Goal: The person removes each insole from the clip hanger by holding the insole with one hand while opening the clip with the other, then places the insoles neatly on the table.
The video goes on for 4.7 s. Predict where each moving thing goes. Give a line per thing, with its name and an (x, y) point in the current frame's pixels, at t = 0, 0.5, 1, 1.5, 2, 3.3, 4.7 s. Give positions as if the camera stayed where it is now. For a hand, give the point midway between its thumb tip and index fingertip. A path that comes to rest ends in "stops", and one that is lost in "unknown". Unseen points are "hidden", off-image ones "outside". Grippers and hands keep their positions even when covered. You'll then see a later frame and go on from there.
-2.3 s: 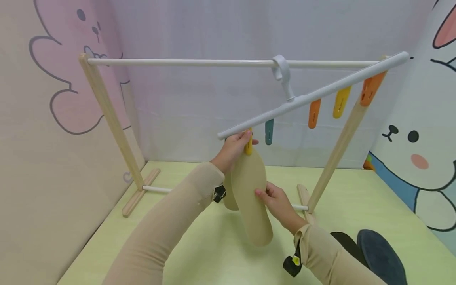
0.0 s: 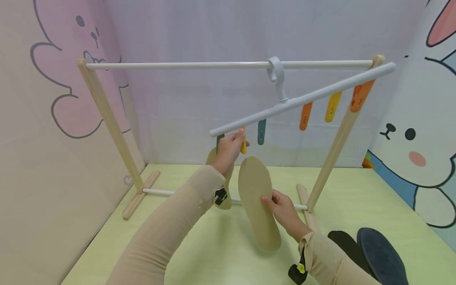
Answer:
beige insole: (258, 203) (270, 204) (282, 206) (293, 210) (304, 214) (334, 219) (361, 238)
left hand: (245, 136) (241, 132) (236, 133) (237, 135) (239, 138) stops
right hand: (260, 198) (272, 198) (283, 201) (295, 204) (306, 205) (336, 209) (361, 229)

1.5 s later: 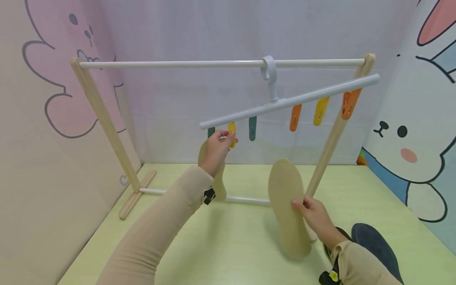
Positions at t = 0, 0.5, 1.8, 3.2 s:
beige insole: (289, 207) (299, 210) (328, 215) (355, 234)
right hand: (291, 201) (301, 203) (330, 205) (354, 225)

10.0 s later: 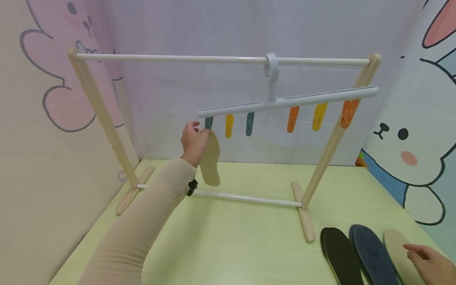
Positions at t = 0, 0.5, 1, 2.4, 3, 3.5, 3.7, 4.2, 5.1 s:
beige insole: (210, 159) (217, 160) (219, 169) (224, 182) (221, 186) (222, 186) (222, 188) (222, 190) (228, 191)
white hanger with colored clips: (272, 104) (274, 105) (273, 105) (281, 107) stops
left hand: (203, 127) (210, 127) (211, 124) (214, 134) (212, 137) (213, 137) (213, 138) (214, 136) (208, 138)

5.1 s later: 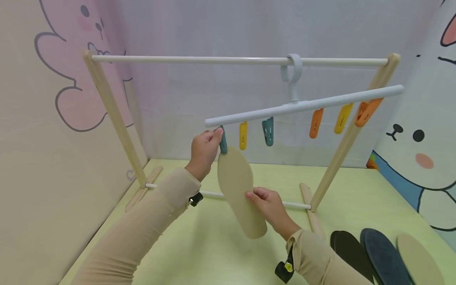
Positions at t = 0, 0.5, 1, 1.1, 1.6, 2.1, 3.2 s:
beige insole: (239, 192) (243, 196) (247, 198) (248, 197) (255, 197) (263, 200) (298, 211)
right hand: (245, 195) (248, 199) (252, 201) (252, 201) (260, 200) (267, 202) (302, 211)

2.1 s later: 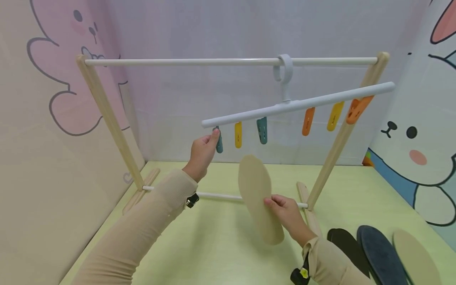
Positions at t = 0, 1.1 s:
beige insole: (259, 199) (294, 210)
right hand: (263, 201) (298, 210)

